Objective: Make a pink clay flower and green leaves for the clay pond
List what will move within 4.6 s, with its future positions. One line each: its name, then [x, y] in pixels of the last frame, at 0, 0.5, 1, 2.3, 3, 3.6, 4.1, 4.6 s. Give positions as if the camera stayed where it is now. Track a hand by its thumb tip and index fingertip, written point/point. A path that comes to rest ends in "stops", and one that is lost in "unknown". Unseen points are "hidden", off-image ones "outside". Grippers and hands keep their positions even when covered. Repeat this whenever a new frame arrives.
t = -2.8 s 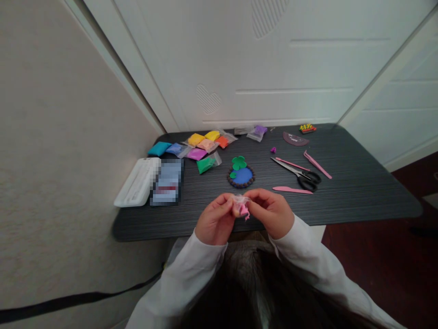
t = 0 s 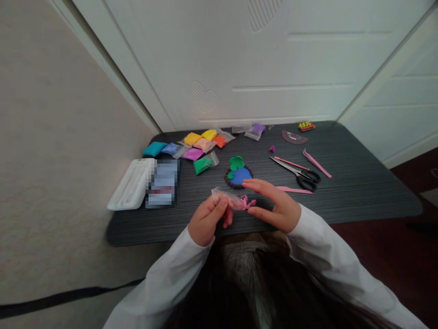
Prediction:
pink clay lump: [248, 203] [245, 199] [245, 214] [232, 198] [230, 198] [217, 195] stops
small clear plastic bag: [227, 198] [223, 195] [214, 195] [220, 195] [217, 196] [205, 193] stops
small dark clay pebble: hidden hidden [260, 192] [260, 192] [260, 192] [258, 185] [251, 175] [249, 178]
left hand: [227, 201]/[232, 207] [233, 199]/[229, 207] [217, 197]/[219, 199] [221, 194]/[230, 193] [231, 203]/[228, 193] [219, 196]/[215, 190] stops
right hand: [252, 213]/[244, 188] [245, 203]/[240, 198] [246, 219]/[240, 213] [237, 206]/[230, 201] [242, 211]/[232, 200] [261, 188]/[256, 183] [256, 178]/[250, 177] [255, 179]/[248, 177]

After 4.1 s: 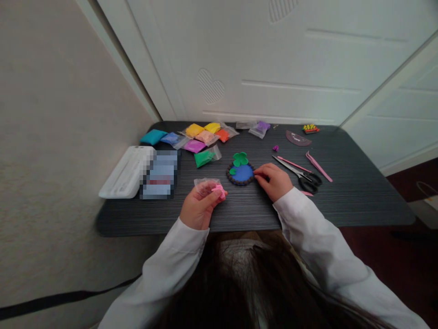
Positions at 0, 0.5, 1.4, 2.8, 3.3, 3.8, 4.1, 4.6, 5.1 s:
pink clay lump: [219, 191] [220, 192] [232, 188] [246, 201] [258, 187] [258, 192] [258, 197] [255, 195] [256, 194]
small clear plastic bag: [207, 186] [207, 187] [216, 186] [229, 177] [226, 189] [230, 195] [226, 193] stops
left hand: [221, 192]/[218, 186] [221, 192]/[218, 187] [222, 190]/[226, 186] [217, 182]/[226, 164] [232, 196]/[231, 192] [234, 201]/[235, 198] [233, 195]/[235, 198] [235, 195]/[236, 190] [233, 195]/[233, 193]
right hand: [258, 176]/[253, 174] [257, 176]/[250, 175] [255, 196]/[254, 177] [244, 205]/[242, 201] [259, 191]/[257, 185] [253, 195]/[247, 197] [244, 199]/[242, 199] [245, 193]/[242, 196] [244, 192]/[243, 196]

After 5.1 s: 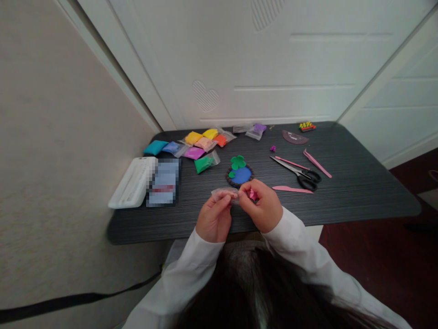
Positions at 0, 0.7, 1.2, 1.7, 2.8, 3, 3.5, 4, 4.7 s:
pink clay lump: [253, 195] [247, 193] [252, 190] [260, 191] [256, 182] [256, 182] hidden hidden [263, 184]
small clear plastic bag: [225, 195] [224, 196] [225, 194] [234, 199] [232, 195] [232, 196] [235, 190] [231, 191] [234, 202]
left hand: [230, 198]/[230, 195] [220, 192]/[217, 198] [217, 188]/[222, 190] [243, 213]/[241, 195] [242, 209]/[234, 209] [240, 207]/[231, 208] [229, 196]/[232, 198] [231, 197]/[243, 188] [230, 204]/[243, 198]
right hand: [241, 194]/[240, 198] [246, 197]/[241, 192] [255, 190]/[253, 186] [245, 197]/[241, 191] [244, 182]/[247, 188] [244, 181]/[246, 187] [256, 172]/[248, 178] [251, 187]/[237, 181] [268, 178]/[255, 179]

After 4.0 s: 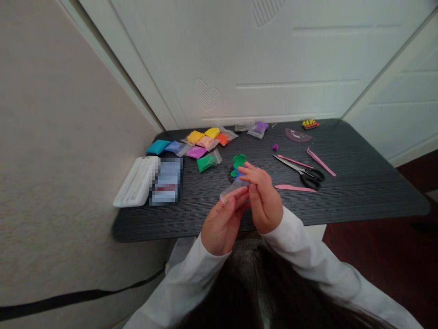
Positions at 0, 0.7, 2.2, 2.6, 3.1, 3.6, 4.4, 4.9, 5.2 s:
pink clay lump: hidden [265, 183] [272, 184] [256, 192] [262, 190] hidden hidden [294, 133] [295, 164]
small clear plastic bag: [233, 190] [237, 201] [239, 199] [237, 202] [237, 200] [203, 198] [276, 129] [294, 123] [294, 123]
left hand: [234, 196]/[245, 187] [232, 202]/[245, 197] [232, 201]/[247, 191] [230, 200]/[244, 188] [224, 198]/[243, 187] [185, 184]/[201, 205] [226, 197]/[236, 198] [221, 197]/[230, 200] [220, 196]/[229, 198]
right hand: [254, 186]/[239, 179] [270, 177]/[258, 178] [272, 181]/[268, 179] [262, 189]/[253, 187] [265, 188]/[260, 183] [282, 179]/[279, 172] [288, 126]/[287, 133] [300, 130]/[295, 125] [302, 157]/[298, 155]

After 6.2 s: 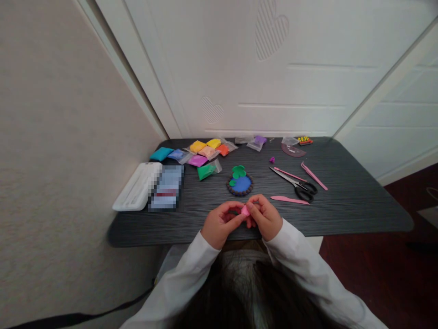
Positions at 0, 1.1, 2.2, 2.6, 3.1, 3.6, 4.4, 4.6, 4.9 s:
pink clay lump: [245, 211] [227, 198] [244, 208] [247, 208] [247, 209] [242, 208] [239, 205] stops
left hand: [244, 216]/[244, 207] [226, 199]/[228, 197] [242, 213]/[243, 207] [244, 210]/[244, 200] [248, 212]/[249, 202] [242, 208]/[244, 201] [239, 204]/[241, 195] stops
right hand: [248, 205]/[248, 207] [247, 207]/[244, 203] [246, 210]/[245, 209] [252, 207]/[247, 203] [253, 206]/[256, 202] stops

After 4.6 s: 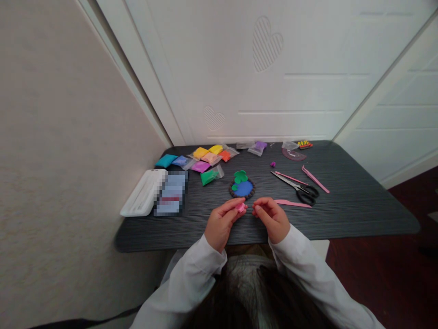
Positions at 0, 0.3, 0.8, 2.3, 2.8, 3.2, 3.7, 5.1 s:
pink clay lump: [242, 208] [240, 206] [233, 209] [229, 205] [229, 208] [226, 208] [229, 205] [226, 210]
left hand: [242, 208]/[244, 200] [241, 208]/[243, 202] [236, 208]/[239, 203] [229, 203]/[234, 197] [234, 207]/[236, 198] [233, 207]/[234, 199] [232, 202]/[234, 199] [228, 203]/[230, 207]

